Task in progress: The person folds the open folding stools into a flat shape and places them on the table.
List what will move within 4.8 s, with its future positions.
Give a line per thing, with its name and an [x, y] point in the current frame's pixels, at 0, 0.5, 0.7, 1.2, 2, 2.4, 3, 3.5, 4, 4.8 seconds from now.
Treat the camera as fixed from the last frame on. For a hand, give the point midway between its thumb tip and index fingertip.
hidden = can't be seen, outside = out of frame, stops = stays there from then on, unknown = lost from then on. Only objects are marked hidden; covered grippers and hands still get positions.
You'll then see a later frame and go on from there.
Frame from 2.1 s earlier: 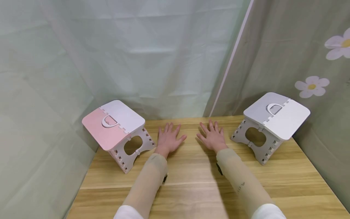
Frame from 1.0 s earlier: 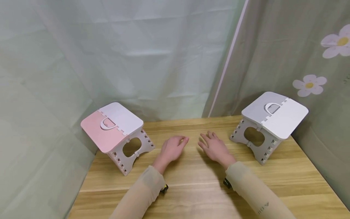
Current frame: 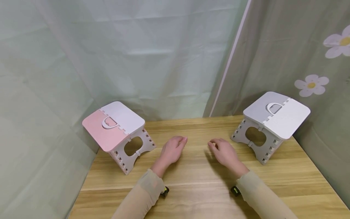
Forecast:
grey and white folding stool: [271, 125] [271, 125] [271, 125] [271, 125] [271, 125] [271, 125] [271, 125] [271, 124] [265, 125] [253, 127]
left hand: [180, 138] [181, 139] [182, 140] [180, 141] [178, 141] [179, 141] [180, 142] [180, 144] [188, 147] [199, 151]
right hand: [203, 143] [216, 142] [221, 142] [231, 142] [256, 145] [272, 148] [289, 142] [280, 142] [257, 144] [231, 148]

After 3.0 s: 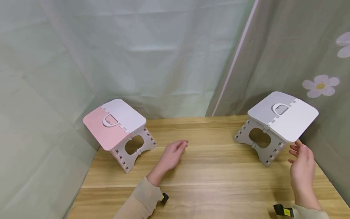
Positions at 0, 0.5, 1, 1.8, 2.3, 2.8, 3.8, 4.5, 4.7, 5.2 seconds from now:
grey and white folding stool: [277, 126] [277, 126] [270, 127] [257, 128] [253, 129] [250, 130] [245, 133] [235, 134] [231, 134] [220, 134]
left hand: [181, 142] [181, 144] [189, 147] [201, 151] [202, 150] [203, 149] [207, 146] [200, 146] [197, 146] [189, 149]
right hand: [295, 145] [285, 145] [262, 146] [234, 150] [226, 151] [222, 152] [216, 155] [208, 156] [205, 156] [194, 158]

